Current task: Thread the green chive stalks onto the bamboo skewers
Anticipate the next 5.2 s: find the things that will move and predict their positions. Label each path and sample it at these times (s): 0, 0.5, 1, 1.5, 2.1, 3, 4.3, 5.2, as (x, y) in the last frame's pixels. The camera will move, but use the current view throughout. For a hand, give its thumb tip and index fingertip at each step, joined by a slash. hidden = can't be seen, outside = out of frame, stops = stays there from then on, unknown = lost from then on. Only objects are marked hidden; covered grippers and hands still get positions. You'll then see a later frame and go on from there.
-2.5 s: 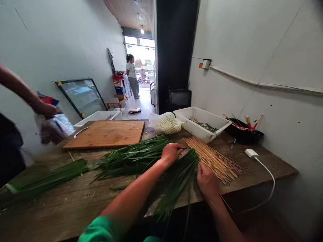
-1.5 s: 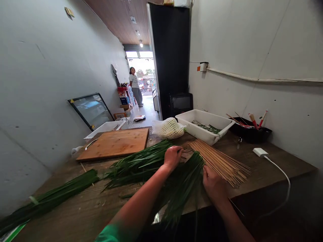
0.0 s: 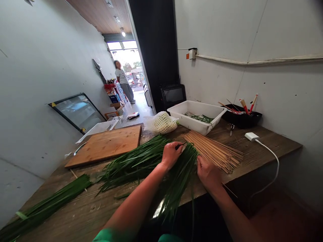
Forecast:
left hand: (182, 146)/(184, 145) (182, 146)/(184, 145) (182, 147)/(184, 146) (182, 147)/(183, 145) (184, 149)/(187, 148) (186, 145)/(187, 147) (184, 141)/(186, 148) (161, 142)/(162, 144)

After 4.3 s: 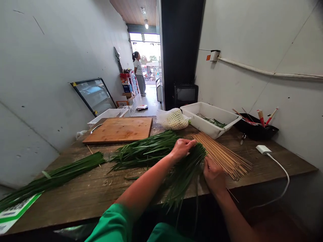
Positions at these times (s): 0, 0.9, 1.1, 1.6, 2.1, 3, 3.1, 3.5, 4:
green chive stalk: hidden (167, 135) (170, 134) (187, 143) (187, 144) (187, 145) (187, 145) (190, 149) hidden
left hand: (196, 140)/(195, 148) (171, 138)/(171, 139) (175, 135)/(175, 136) (191, 142)/(193, 142) (190, 144)/(193, 143) (192, 144)/(195, 143) (193, 145)/(195, 144) (194, 147)/(197, 147) (174, 146)/(174, 144)

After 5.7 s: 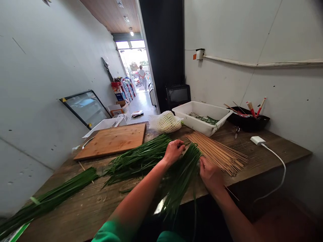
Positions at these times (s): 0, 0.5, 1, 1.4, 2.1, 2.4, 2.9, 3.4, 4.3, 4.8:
left hand: (184, 145)/(186, 145) (184, 146)/(185, 146) (184, 146)/(185, 146) (185, 145)/(186, 146) (185, 142)/(185, 146) (182, 139)/(184, 140) (186, 146)/(189, 143) (185, 146)/(188, 144) (186, 147)/(189, 145) (172, 139)/(175, 136)

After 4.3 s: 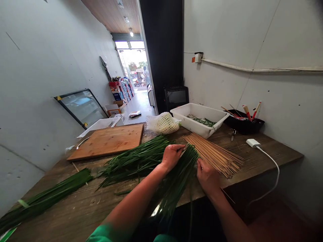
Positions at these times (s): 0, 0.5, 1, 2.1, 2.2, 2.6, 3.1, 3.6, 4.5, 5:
green chive stalk: hidden hidden (165, 143) (177, 146) stops
left hand: (184, 148)/(187, 146) (170, 140)/(172, 137) (171, 148)/(170, 152) (180, 144)/(183, 144) (182, 145)/(185, 146) (182, 146)/(185, 147) (183, 146)/(183, 149) (183, 144)/(184, 148) (181, 146)/(182, 149) (183, 146)/(185, 148)

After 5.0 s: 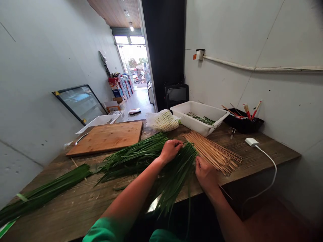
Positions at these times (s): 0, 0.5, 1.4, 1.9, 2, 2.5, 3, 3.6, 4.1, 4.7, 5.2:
green chive stalk: hidden hidden hidden hidden hidden hidden hidden (165, 143) (178, 144) stops
left hand: (182, 145)/(184, 146) (182, 144)/(183, 146) (182, 145)/(184, 146) (183, 145)/(185, 146) (183, 145)/(185, 146) (183, 147)/(184, 149) (186, 145)/(186, 152) (171, 148)/(170, 148) (180, 144)/(181, 145) (182, 143)/(185, 146) (183, 144)/(186, 146)

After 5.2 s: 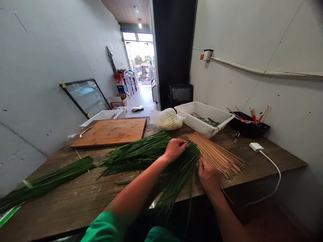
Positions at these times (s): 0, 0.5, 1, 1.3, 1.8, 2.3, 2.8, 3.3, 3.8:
left hand: (187, 144)/(189, 146) (188, 146)/(191, 146) (193, 148)/(191, 154) (193, 146)/(191, 153) (193, 145)/(193, 149) (192, 144)/(193, 147) (190, 142)/(190, 144) (192, 144)/(190, 150) (180, 139)/(180, 139)

